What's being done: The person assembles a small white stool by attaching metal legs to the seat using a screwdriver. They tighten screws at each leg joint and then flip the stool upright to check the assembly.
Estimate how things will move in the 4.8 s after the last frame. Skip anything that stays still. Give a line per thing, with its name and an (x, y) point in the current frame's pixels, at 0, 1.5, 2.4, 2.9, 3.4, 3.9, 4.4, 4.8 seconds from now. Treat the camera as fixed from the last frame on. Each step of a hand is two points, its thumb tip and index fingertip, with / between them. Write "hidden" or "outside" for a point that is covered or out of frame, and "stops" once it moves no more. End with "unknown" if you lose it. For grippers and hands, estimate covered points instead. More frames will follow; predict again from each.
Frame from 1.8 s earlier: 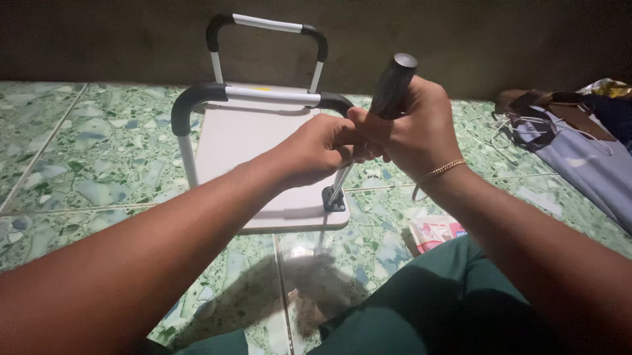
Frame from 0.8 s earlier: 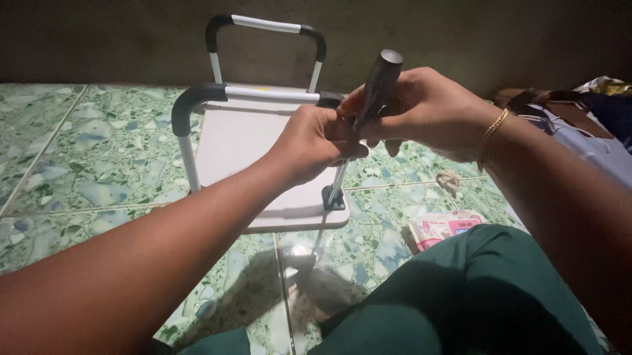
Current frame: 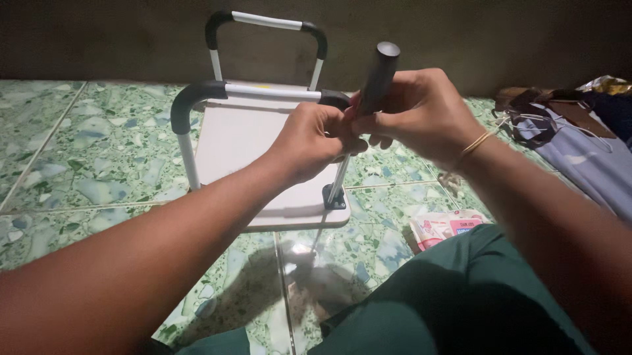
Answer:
long screwdriver with black handle: (360, 118) (361, 121) (365, 122) (358, 119) (357, 122) (359, 126) (387, 128) (360, 119)
left hand: (357, 145)/(363, 140) (360, 150)/(361, 146) (362, 151)/(373, 139) (359, 144)/(354, 143) (348, 144)/(353, 147) (360, 146)/(362, 146) (311, 109)/(314, 63) (308, 110)/(308, 101)
right hand: (356, 123)/(351, 105) (354, 127)/(356, 116) (348, 120)/(367, 115) (359, 126)/(345, 107) (341, 120)/(370, 120) (359, 136)/(352, 123) (375, 120)/(381, 113) (352, 119)/(350, 114)

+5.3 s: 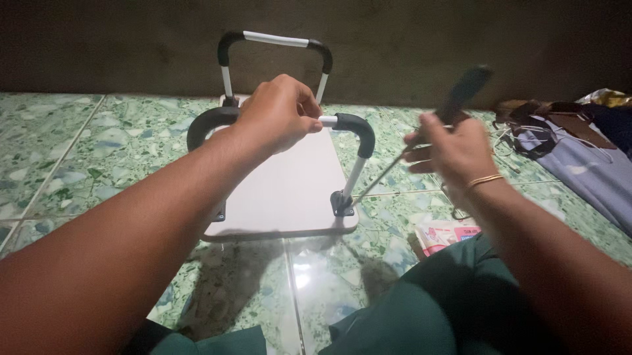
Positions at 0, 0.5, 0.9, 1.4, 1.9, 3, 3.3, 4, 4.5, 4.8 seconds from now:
long screwdriver with black handle: (423, 134) (435, 117) (454, 121) (424, 115) (439, 100) (449, 86) (433, 93) (409, 103) (409, 101) (415, 92)
left hand: (318, 129)/(313, 121) (316, 123)/(314, 115) (311, 117)/(311, 112) (314, 116)/(312, 110) (318, 103)/(316, 99) (318, 184)/(328, 178) (340, 177)/(342, 172) (344, 177)/(346, 174) (342, 174)/(346, 173) (343, 170)/(346, 167)
right hand: (427, 118)/(418, 127) (434, 101)/(439, 102) (454, 107)/(461, 106) (424, 100)/(430, 100) (443, 81)/(443, 88) (467, 47)/(460, 59) (445, 59)/(442, 67) (423, 73)/(418, 80) (426, 68)/(420, 77) (429, 66)/(416, 81)

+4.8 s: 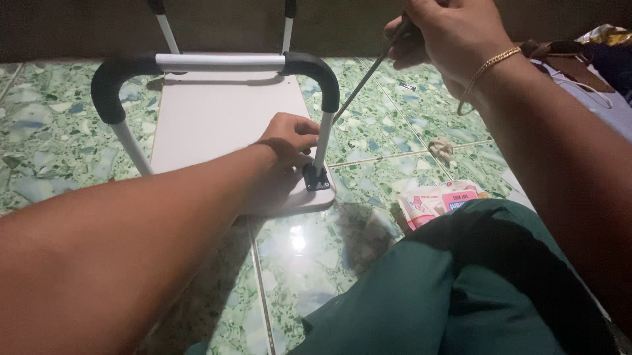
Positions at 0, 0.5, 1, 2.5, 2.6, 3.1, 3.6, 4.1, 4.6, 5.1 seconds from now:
long screwdriver with black handle: (397, 37) (386, 52) (377, 55) (364, 60) (367, 57) (351, 54) (352, 57) (356, 59) stops
left hand: (318, 142)/(322, 137) (315, 145)/(321, 139) (297, 156)/(302, 148) (304, 214)/(306, 179) (306, 216)/(305, 186) (326, 176)/(306, 181) outside outside outside outside
right hand: outside/(398, 22) (399, 9)/(393, 27) (380, 20)/(384, 22) (337, 42)/(361, 54) (344, 30)/(350, 37) (334, 50)/(350, 44) (339, 63)/(350, 49) (346, 49)/(357, 33) (340, 59)/(342, 40) (339, 53)/(351, 57)

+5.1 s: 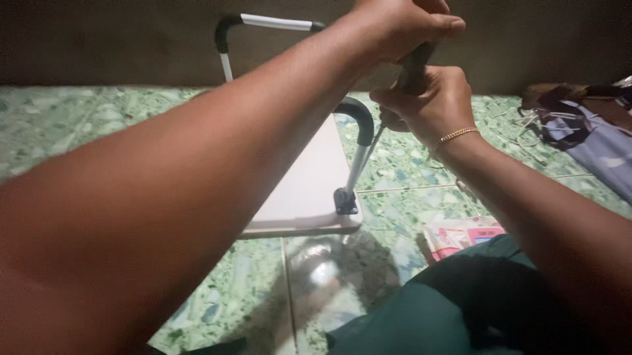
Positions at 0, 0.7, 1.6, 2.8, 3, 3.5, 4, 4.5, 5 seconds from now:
long screwdriver with black handle: (394, 101) (393, 106) (384, 104) (393, 113) (388, 108) (384, 109) (387, 114) (387, 110) (387, 107)
left hand: (461, 28)/(451, 19) (462, 19)/(442, 30) (435, 23)/(436, 29) (427, 47)/(432, 44) (443, 45)/(425, 30) (425, 37)/(424, 26) (416, 48)/(419, 46) (332, 104)/(320, 113) (329, 105)/(318, 114)
right hand: (378, 96)/(388, 100) (377, 97)/(385, 72) (379, 82)/(385, 74) (385, 84)/(381, 71) (385, 83)/(389, 76) (382, 88)/(382, 73) (387, 87)/(381, 76) (372, 89)/(397, 78) (379, 78)/(401, 76)

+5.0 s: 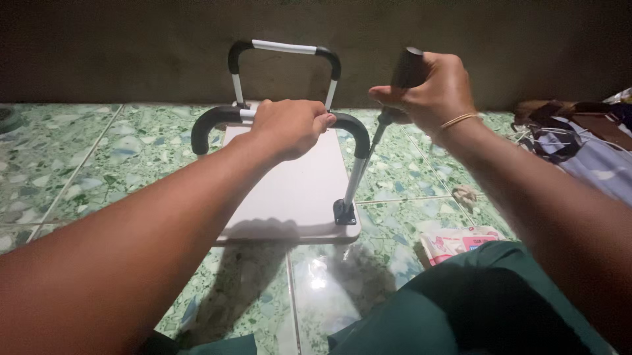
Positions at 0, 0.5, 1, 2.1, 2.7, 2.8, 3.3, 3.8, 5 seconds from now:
left hand: (330, 118)/(321, 127) (331, 118)/(322, 127) (389, 116)/(377, 95) (387, 127)/(389, 115) (385, 124)/(385, 114) (385, 121)/(386, 114) (385, 119)/(387, 113) (389, 122)/(384, 117) (383, 126)/(382, 119)
right hand: (375, 94)/(395, 92) (388, 95)/(390, 81) (374, 86)/(403, 87) (379, 85)/(404, 79) (382, 86)/(402, 80) (378, 80)/(405, 78) (382, 92)/(401, 83) (385, 96)/(387, 83) (388, 99)/(386, 85)

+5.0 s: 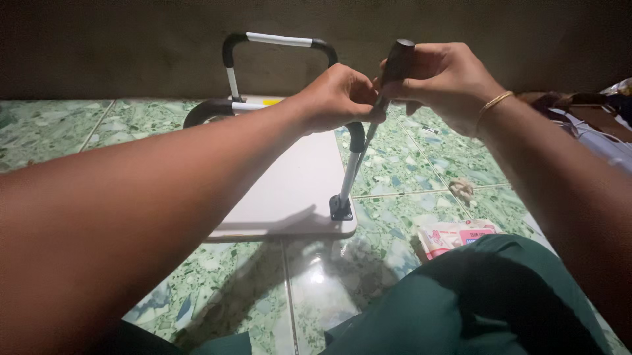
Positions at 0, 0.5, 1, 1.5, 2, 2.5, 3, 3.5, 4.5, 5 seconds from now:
long screwdriver with black handle: (377, 116) (376, 117) (378, 117) (380, 118) (378, 117) (404, 122) (389, 120) (386, 120) (430, 113) (440, 97)
small white stool with metal legs: (275, 165) (275, 165) (275, 165) (275, 165) (275, 165) (275, 165) (289, 157) (292, 169) (281, 167) (278, 166)
left hand: (381, 118)/(380, 110) (380, 118)/(381, 114) (381, 121)/(382, 115) (379, 125)/(381, 119) (378, 123)/(381, 118) (374, 131)/(371, 124) (354, 111)/(332, 121) (358, 133)/(348, 136) (345, 117)/(339, 120) (348, 113)/(353, 89)
right hand: (386, 90)/(385, 74) (384, 96)/(391, 79) (376, 81)/(397, 74) (377, 92)/(395, 85) (384, 97)/(386, 83) (401, 122)/(425, 134) (381, 117)/(384, 114) (380, 113)/(381, 110) (426, 109)/(435, 97) (438, 91)/(447, 81)

